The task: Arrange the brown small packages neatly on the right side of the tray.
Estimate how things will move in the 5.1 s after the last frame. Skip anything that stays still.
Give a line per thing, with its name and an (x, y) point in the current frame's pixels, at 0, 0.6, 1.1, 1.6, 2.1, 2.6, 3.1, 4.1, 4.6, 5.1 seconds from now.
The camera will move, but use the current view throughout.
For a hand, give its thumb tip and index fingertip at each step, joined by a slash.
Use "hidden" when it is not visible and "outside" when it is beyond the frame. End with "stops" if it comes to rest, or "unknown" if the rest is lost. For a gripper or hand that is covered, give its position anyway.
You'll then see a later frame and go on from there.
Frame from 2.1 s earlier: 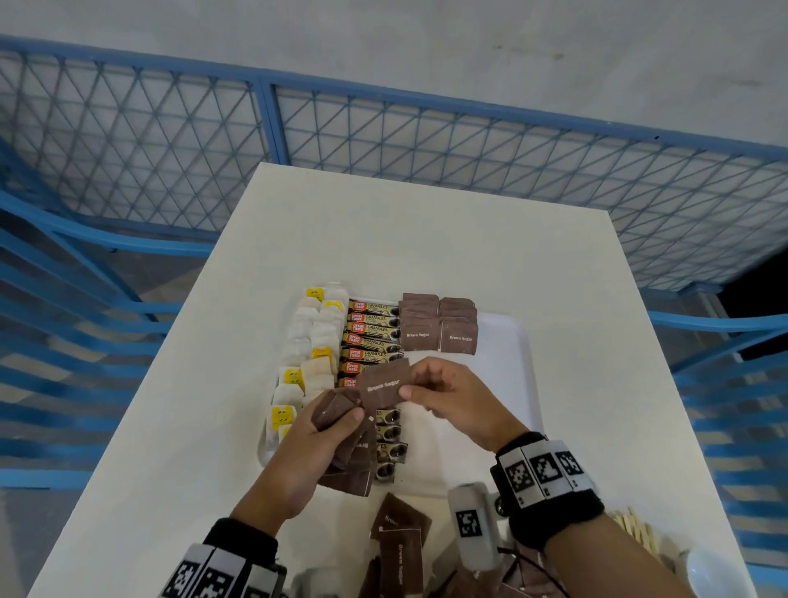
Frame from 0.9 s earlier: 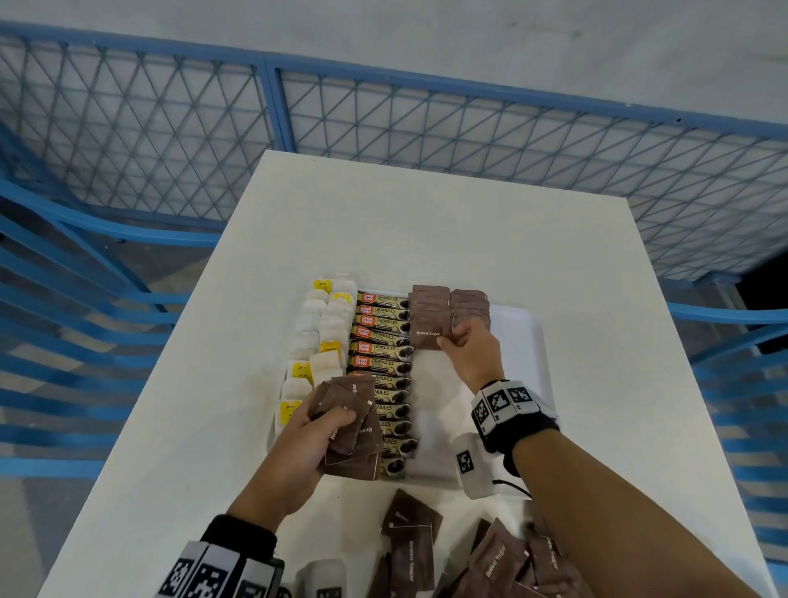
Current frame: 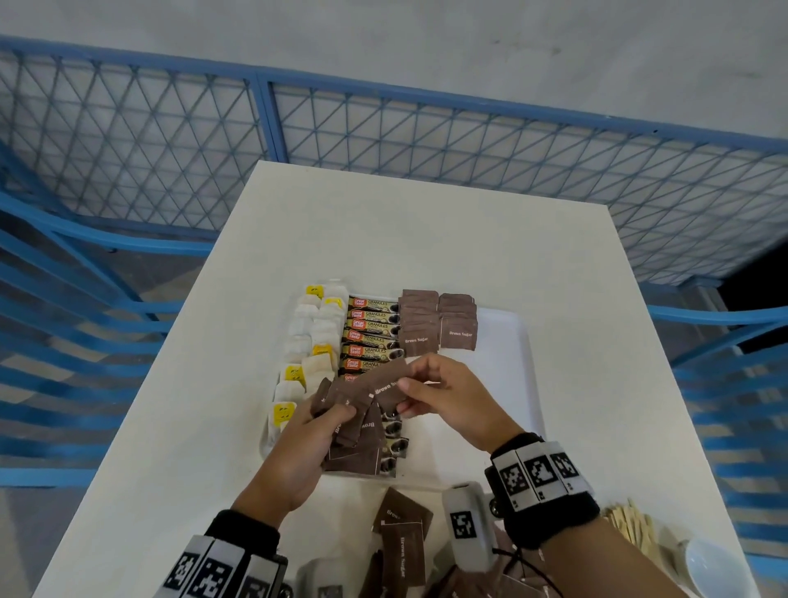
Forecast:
stack of brown sugar packets: (353, 429) (351, 427) (350, 424) (364, 423) (360, 447) (355, 437) (348, 435) (367, 445) (380, 441) (384, 432)
brown sugar packet: (387, 386) (458, 343) stops
brown sugar packet: hidden hidden hidden hidden (384, 406) (418, 358) (420, 350) stops
brown sugar packet: hidden hidden hidden hidden hidden hidden hidden (387, 395) (408, 412) (442, 373)
left hand: (353, 407)/(365, 387) (355, 405)/(363, 389) (356, 405)/(364, 393) (383, 403)/(378, 386) (384, 417)/(381, 397) (359, 395)/(369, 396) (345, 407)/(356, 398) (362, 393)/(379, 398) (391, 403)/(387, 380) (378, 431)/(391, 402)
right hand: (402, 383)/(403, 379) (469, 350)/(473, 346) (466, 346)/(479, 338) (393, 375)/(388, 376) (401, 418)/(397, 408) (430, 369)/(428, 367) (431, 354)/(444, 346) (409, 401)/(411, 394) (412, 414)/(408, 412) (450, 378)/(446, 371)

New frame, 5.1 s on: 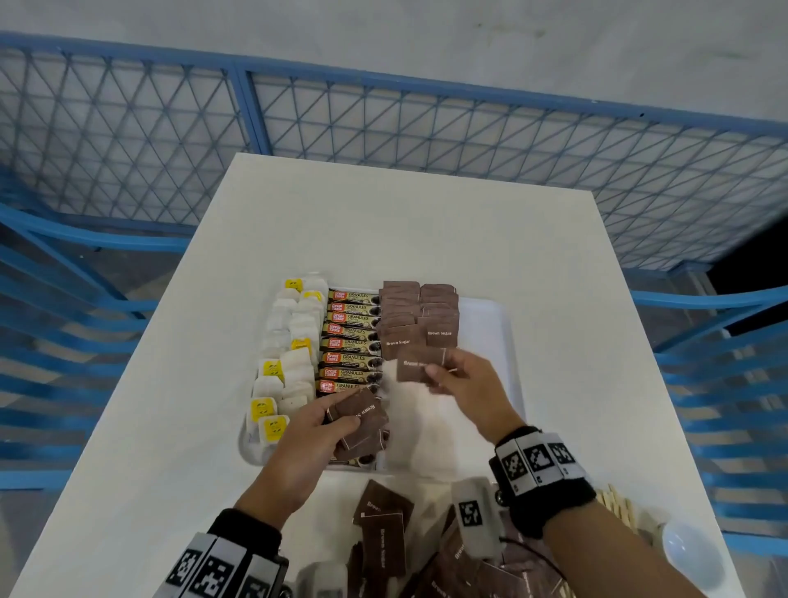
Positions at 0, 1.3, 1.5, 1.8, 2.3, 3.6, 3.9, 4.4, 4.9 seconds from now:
stack of brown sugar packets: (359, 425) (342, 439) (348, 427) (360, 407) (389, 365) (401, 346) stops
brown sugar packet: (421, 364) (437, 336) (437, 336) (437, 336) (437, 336) hidden hidden hidden hidden
brown sugar packet: hidden (361, 391) (397, 375) (428, 366) (444, 356) (438, 346) stops
left hand: (355, 424)/(368, 395) (347, 416)/(356, 387) (347, 420)/(359, 391) (354, 402)/(360, 379) (383, 372)/(381, 361) (392, 354)/(384, 352) (387, 487)/(390, 482) (380, 533)/(389, 480) (371, 527)/(368, 525)
right hand: (429, 369)/(424, 362) (362, 402)/(369, 394) (397, 379)/(394, 370) (431, 370)/(427, 358) (453, 359)/(452, 349) (454, 342)/(462, 336) (441, 457)/(439, 454) (454, 555)/(451, 515) (453, 514)/(446, 499)

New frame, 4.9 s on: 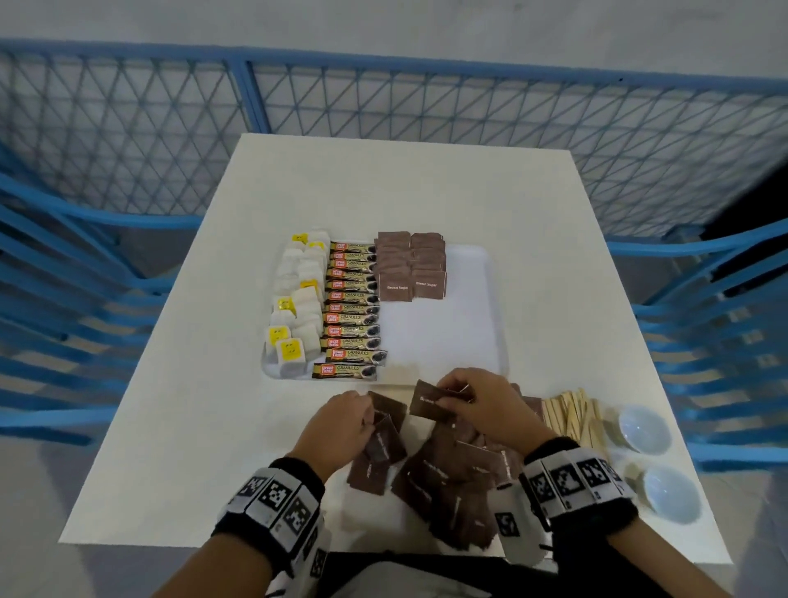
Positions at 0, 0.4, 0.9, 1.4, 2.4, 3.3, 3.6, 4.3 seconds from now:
bunch of brown sugar packets: (431, 401) (375, 410) (313, 416) (376, 464) (364, 450) (385, 423) (386, 424) (400, 413)
left hand: (373, 418)/(371, 418) (358, 397)/(353, 400) (323, 416)/(323, 425) (380, 486)/(395, 448) (370, 475)/(357, 440) (395, 424)/(402, 406) (395, 427)/(403, 410) (420, 398)/(429, 385)
right hand: (439, 399)/(434, 389) (387, 410)/(384, 408) (397, 458)/(399, 433) (421, 469)/(418, 441) (435, 437)/(438, 424) (525, 451)/(499, 398) (516, 439)/(489, 394) (465, 392)/(465, 383)

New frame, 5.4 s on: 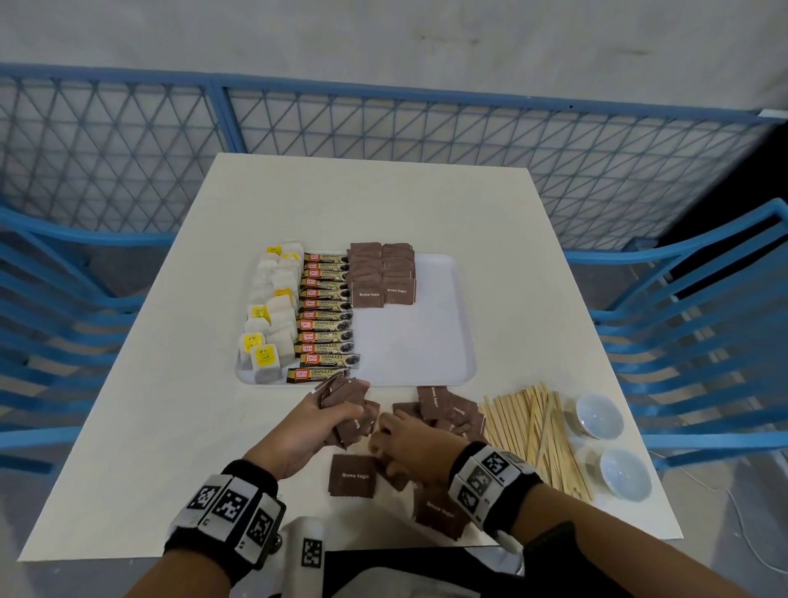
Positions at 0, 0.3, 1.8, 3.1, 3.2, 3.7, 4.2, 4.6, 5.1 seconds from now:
bunch of brown sugar packets: (347, 411) (337, 411) (342, 360) (285, 336) (287, 337) (304, 322) (297, 317) (302, 327) (311, 327)
brown sugar packet: hidden hidden (380, 319) (353, 273) (352, 272) (346, 249) stops
brown sugar packet: hidden hidden hidden hidden hidden (312, 284) (345, 272) (396, 285) (396, 285)
left hand: (362, 411)/(370, 385) (347, 413)/(358, 383) (350, 379)/(372, 345) (298, 335)/(299, 313) (305, 337)/(302, 313) (317, 324)/(320, 303) (326, 304)/(323, 302) (310, 320)/(324, 307) (319, 326)/(320, 310)
right hand: (385, 466)/(373, 439) (383, 424)/(379, 413) (387, 354)/(382, 348) (376, 302)/(383, 297) (375, 302)/(383, 296) (362, 284)/(370, 294) (361, 302)/(362, 297) (409, 295)/(409, 295) (406, 293)/(417, 291)

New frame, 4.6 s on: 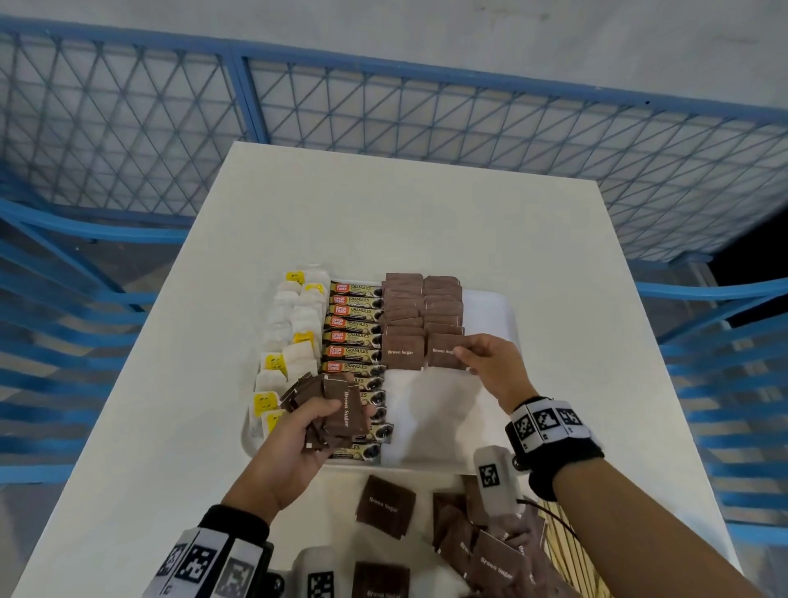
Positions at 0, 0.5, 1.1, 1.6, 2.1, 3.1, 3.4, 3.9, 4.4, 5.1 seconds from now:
bunch of brown sugar packets: (327, 411) (338, 403) (329, 403) (325, 408) (333, 406) (330, 411) (340, 408) (348, 415) (354, 408) (355, 413)
brown sugar packet: hidden hidden (372, 381) (413, 366) stops
brown sugar packet: hidden hidden hidden hidden hidden (368, 395) (379, 410) (453, 358) stops
left hand: (339, 404)/(356, 379) (348, 401)/(350, 380) (357, 398)/(357, 373) (336, 395)/(337, 374) (347, 396)/(344, 375) (358, 394)/(358, 377) (371, 405)/(370, 380) (361, 408)/(368, 384) (373, 405)/(374, 386) (381, 394)/(380, 378)
right hand: (455, 350)/(455, 350) (450, 345)/(466, 344) (379, 401)/(382, 396) (424, 369)/(423, 366) (417, 362)/(426, 352) (385, 409)/(383, 395) (393, 413)/(391, 383) (465, 362)/(465, 356) (453, 356)/(471, 348) (398, 401)/(403, 396)

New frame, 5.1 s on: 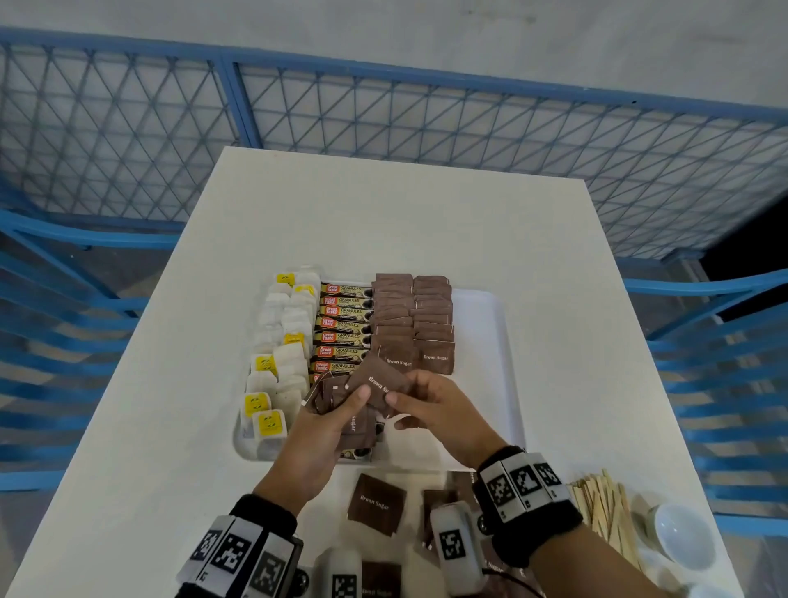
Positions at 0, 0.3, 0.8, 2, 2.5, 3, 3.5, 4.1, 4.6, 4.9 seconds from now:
bunch of brown sugar packets: (343, 411) (346, 412) (346, 407) (325, 397) (328, 397) (332, 403) (330, 404) (346, 406) (343, 410) (350, 405)
brown sugar packet: (379, 383) (420, 368) (438, 364) (433, 352) (433, 352) (433, 352) (433, 352) hidden hidden hidden
brown sugar packet: hidden hidden hidden hidden (339, 390) (360, 382) (439, 374) (433, 375) (435, 369) hidden
brown sugar packet: hidden hidden hidden hidden hidden hidden hidden (361, 399) (383, 394) (436, 375)
left hand: (369, 392)/(369, 376) (358, 405)/(366, 383) (359, 403)/(356, 377) (340, 391)/(340, 368) (343, 395)/(336, 378) (356, 394)/(355, 376) (344, 398)/(351, 379) (366, 410)/(363, 383) (355, 390)/(364, 383) (361, 395)/(363, 383)
right hand: (387, 398)/(391, 393) (433, 375)/(428, 370) (448, 366)/(453, 365) (408, 366)/(407, 359) (394, 361)/(401, 355) (371, 388)/(371, 384) (449, 375)/(455, 368) (435, 364)/(448, 344) (383, 405)/(386, 399) (440, 376)/(438, 375)

